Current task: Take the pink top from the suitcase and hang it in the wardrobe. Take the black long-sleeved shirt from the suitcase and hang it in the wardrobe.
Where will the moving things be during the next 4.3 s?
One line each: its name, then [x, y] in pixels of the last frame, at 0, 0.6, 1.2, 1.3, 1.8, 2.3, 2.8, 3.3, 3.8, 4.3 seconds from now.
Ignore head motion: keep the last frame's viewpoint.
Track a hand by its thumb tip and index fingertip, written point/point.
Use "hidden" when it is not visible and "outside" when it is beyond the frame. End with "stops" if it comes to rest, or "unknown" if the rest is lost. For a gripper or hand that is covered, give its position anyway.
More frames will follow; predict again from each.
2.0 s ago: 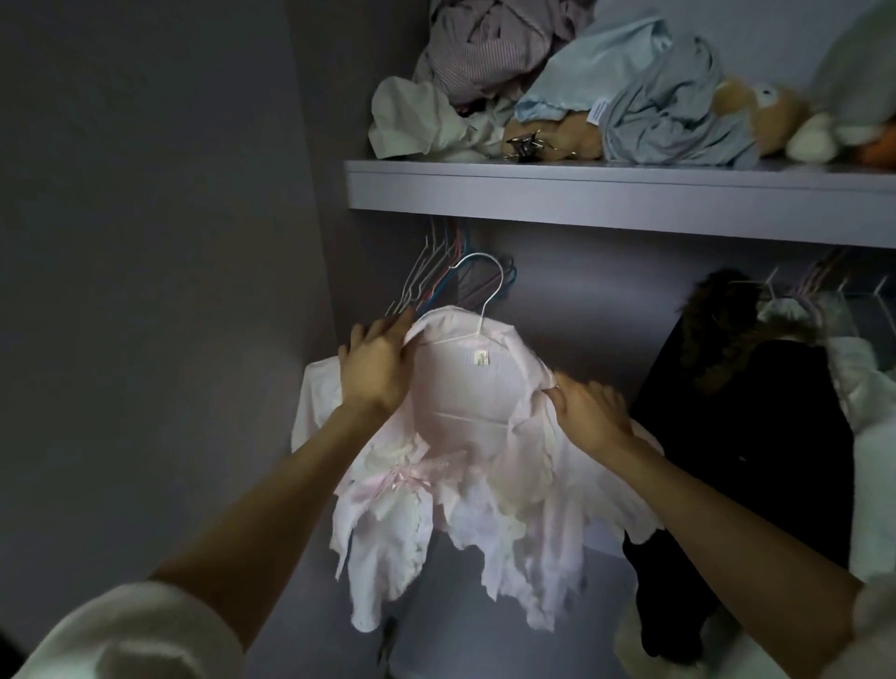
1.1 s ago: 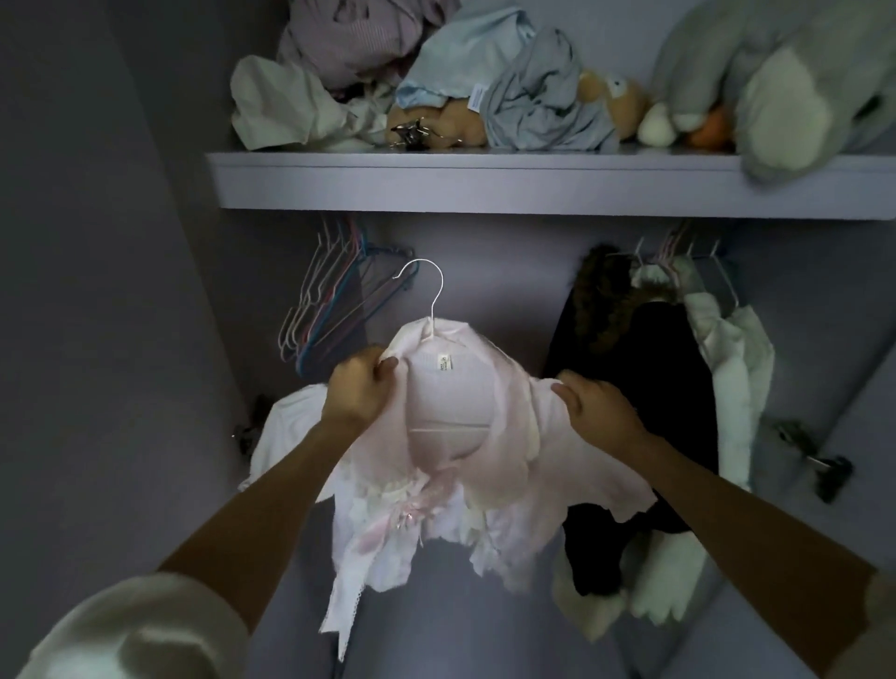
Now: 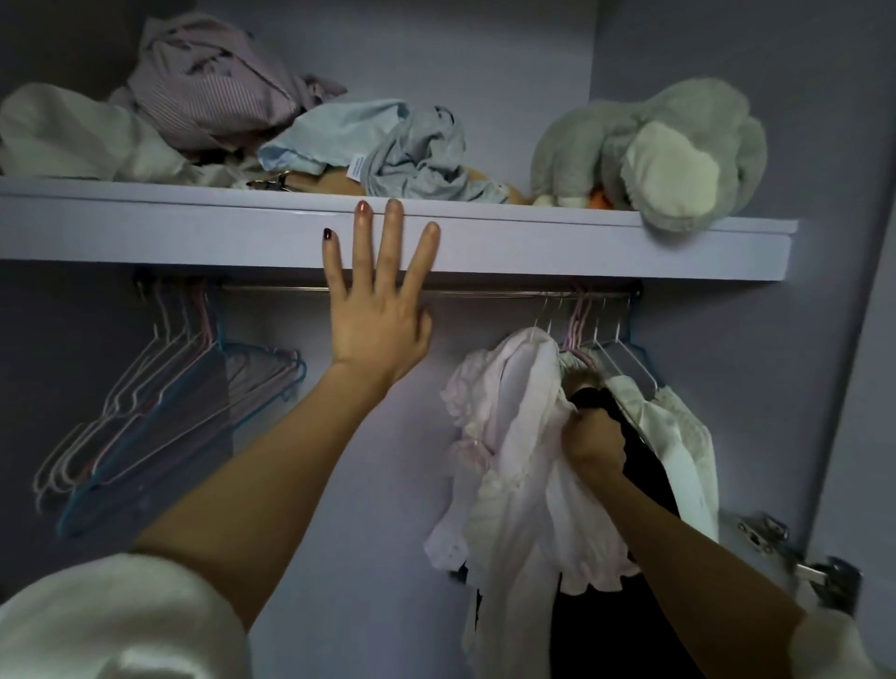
pale pink ruffled top: [521, 476] [510, 499] [503, 530] stops
left hand: [419, 308]/[421, 222] [368, 436]/[383, 350] outside unknown
right hand: [577, 415]/[583, 418] [539, 462]/[533, 434] outside outside unknown

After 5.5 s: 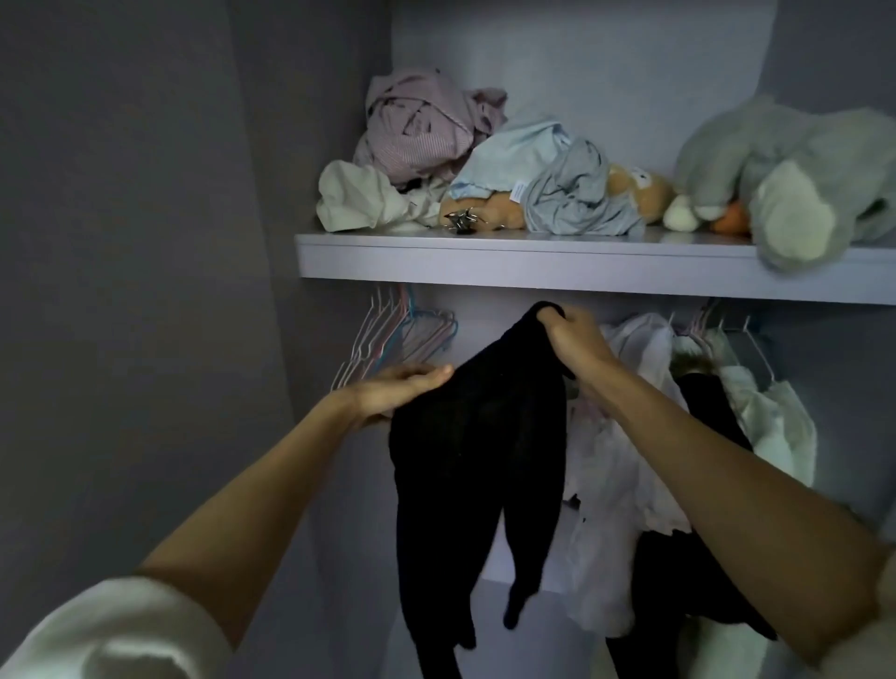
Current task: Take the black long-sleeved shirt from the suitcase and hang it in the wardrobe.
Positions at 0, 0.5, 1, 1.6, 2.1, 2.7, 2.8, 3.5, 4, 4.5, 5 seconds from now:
black long-sleeved shirt: [476, 462] [511, 481] [506, 519] [427, 494] [367, 546] [343, 561] [342, 563] [353, 586] [412, 632] [508, 669] [506, 644]
blue plastic hanger: [413, 336] [413, 336] [413, 336] [413, 336] [413, 336] [401, 349] [405, 347] [453, 347] [475, 455] [504, 473] [530, 479]
left hand: [453, 364]/[451, 373] [460, 426]/[459, 421] [377, 455]/[392, 444] [379, 445]/[378, 440] [323, 426]/[329, 414] [319, 436]/[325, 427] [317, 437]/[325, 428] [337, 460]/[348, 462] [412, 493]/[421, 486] [492, 503]/[497, 512] [499, 515]/[500, 519]
right hand: [541, 309]/[534, 324] [529, 308]/[535, 325] [501, 376]/[497, 393] [473, 361]/[476, 377] [405, 422]/[395, 417] [353, 387]/[350, 391] [348, 389]/[344, 394] [443, 409]/[434, 403] [496, 521]/[493, 513] [548, 558]/[535, 561] [593, 474]/[575, 490]

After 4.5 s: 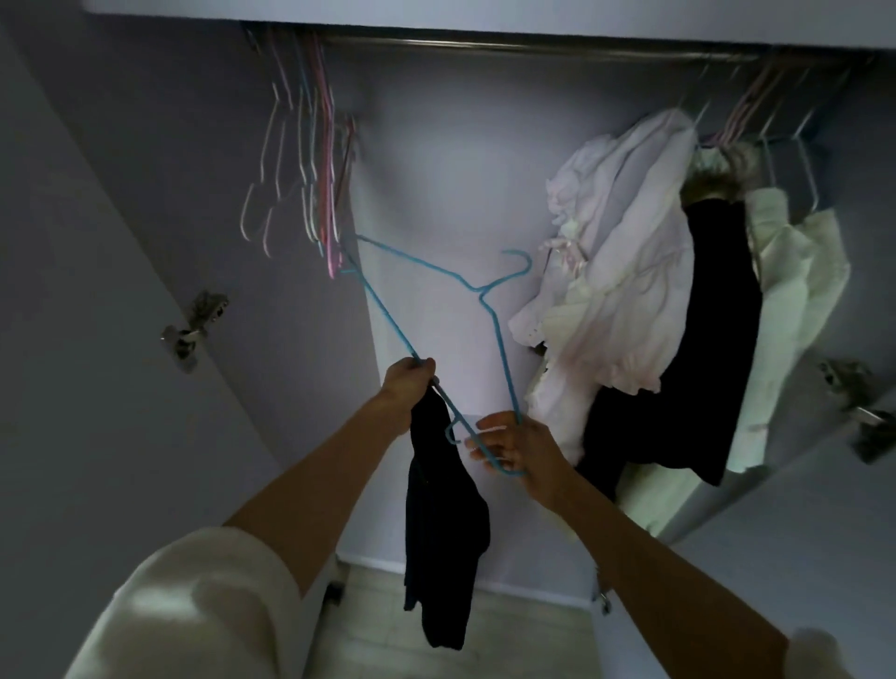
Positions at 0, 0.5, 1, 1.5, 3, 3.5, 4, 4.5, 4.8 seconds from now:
black long-sleeved shirt: [445, 518] [440, 505] [329, 510] [327, 478] [370, 389] [379, 419] [329, 439] [348, 406] [383, 393]
blue plastic hanger: [455, 329] [486, 335] [449, 293] [426, 232] [393, 235] [393, 221] [388, 297] [407, 286] [436, 286]
left hand: [435, 364]/[441, 373] [437, 381]/[436, 386] [325, 346]/[343, 323] [296, 296]/[298, 274] [185, 270]/[194, 266] [313, 237]/[341, 247] [169, 243]/[188, 240] [147, 243]/[150, 232] [227, 247]/[233, 240]
right hand: [494, 422]/[477, 427] [558, 331]/[533, 350] [493, 331]/[483, 343] [473, 286]/[454, 299] [471, 196]/[467, 223] [464, 218]/[448, 250] [457, 285]/[444, 311] [472, 253]/[475, 276] [433, 253]/[447, 272]

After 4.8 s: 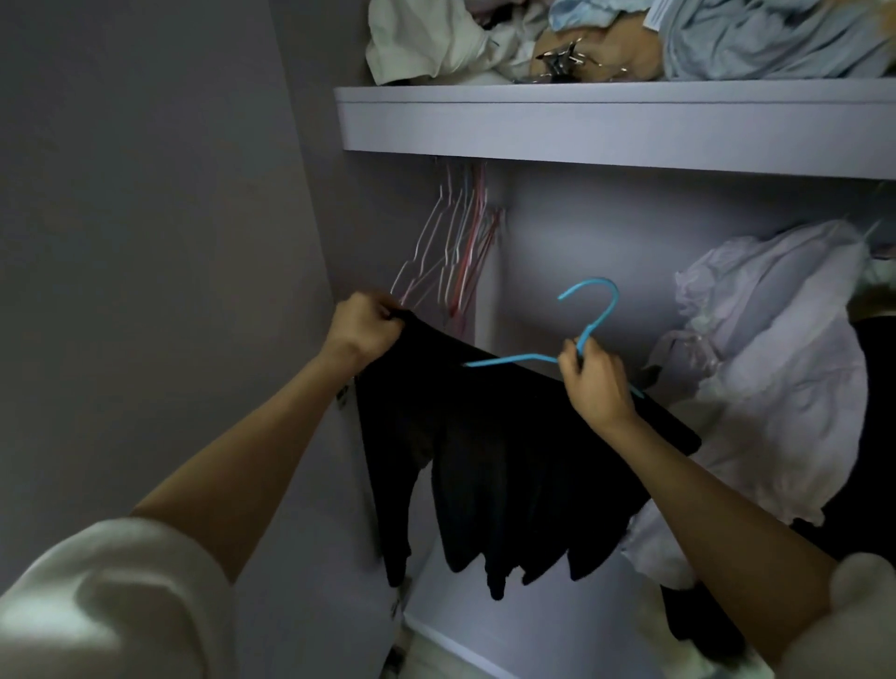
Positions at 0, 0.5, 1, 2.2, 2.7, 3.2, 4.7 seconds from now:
black long-sleeved shirt: [504, 462] [481, 486] [489, 426] [498, 456] [509, 451] [523, 459] [769, 423]
blue plastic hanger: [560, 367] [531, 334] [513, 278] [522, 292] [531, 293] [563, 332] [859, 256]
left hand: [399, 316]/[402, 310] [442, 320]/[438, 325] [417, 284]/[417, 290] [423, 295]/[422, 297] [436, 295]/[437, 292] [485, 322]/[477, 300] [651, 250]/[677, 150]
right hand: [567, 339]/[577, 357] [603, 315]/[603, 308] [590, 359]/[656, 348] [635, 349]/[639, 348] [651, 321]/[628, 298] [668, 381]/[676, 398] [850, 346]/[875, 337]

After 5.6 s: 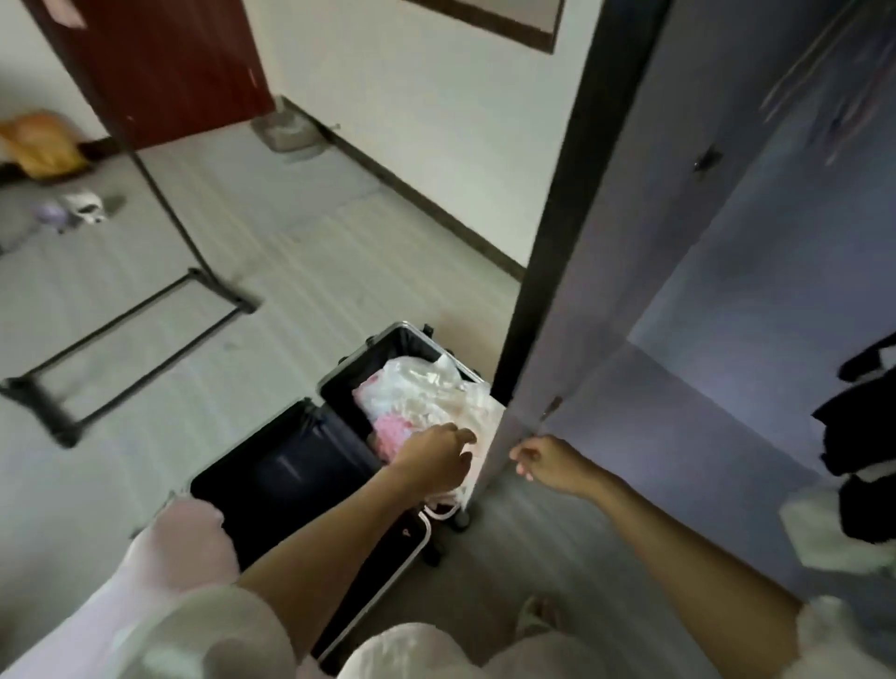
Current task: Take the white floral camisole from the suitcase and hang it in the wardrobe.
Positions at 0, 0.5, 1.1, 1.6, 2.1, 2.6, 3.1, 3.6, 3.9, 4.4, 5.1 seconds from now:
white floral camisole: [469, 420] [469, 420] [470, 426] [446, 420] [375, 382] [362, 395] [351, 393] [316, 360] [293, 384] [333, 375] [451, 509]
left hand: [469, 448]/[475, 432] [338, 405]/[342, 405] [383, 470]/[375, 450] [373, 445]/[369, 451] [332, 370]/[333, 362] [331, 391]/[319, 352] [356, 346]/[345, 319] [300, 266]/[294, 268] [309, 321]/[316, 320] [311, 345]/[300, 303] [521, 360]/[516, 378]
right hand: [523, 454]/[514, 462] [398, 413]/[395, 405] [441, 460]/[468, 449] [447, 421]/[454, 421] [433, 317]/[442, 316] [383, 275]/[375, 280] [365, 226]/[360, 237] [389, 289]/[381, 325] [326, 300]/[309, 305] [320, 260]/[302, 269] [568, 396]/[555, 383]

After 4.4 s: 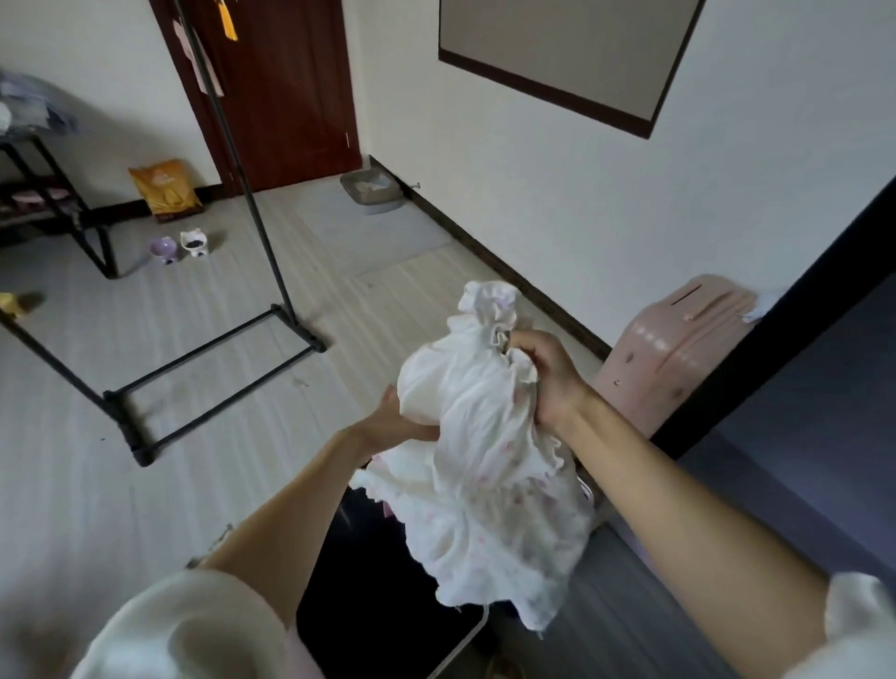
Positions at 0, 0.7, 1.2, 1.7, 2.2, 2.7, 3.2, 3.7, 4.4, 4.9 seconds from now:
white floral camisole: [483, 462] [602, 631] outside outside outside outside outside outside outside outside
left hand: [460, 426]/[431, 373] [704, 480]/[685, 494] outside outside outside outside outside outside outside outside
right hand: [490, 350]/[497, 367] [741, 522]/[714, 499] outside outside outside outside outside outside outside outside

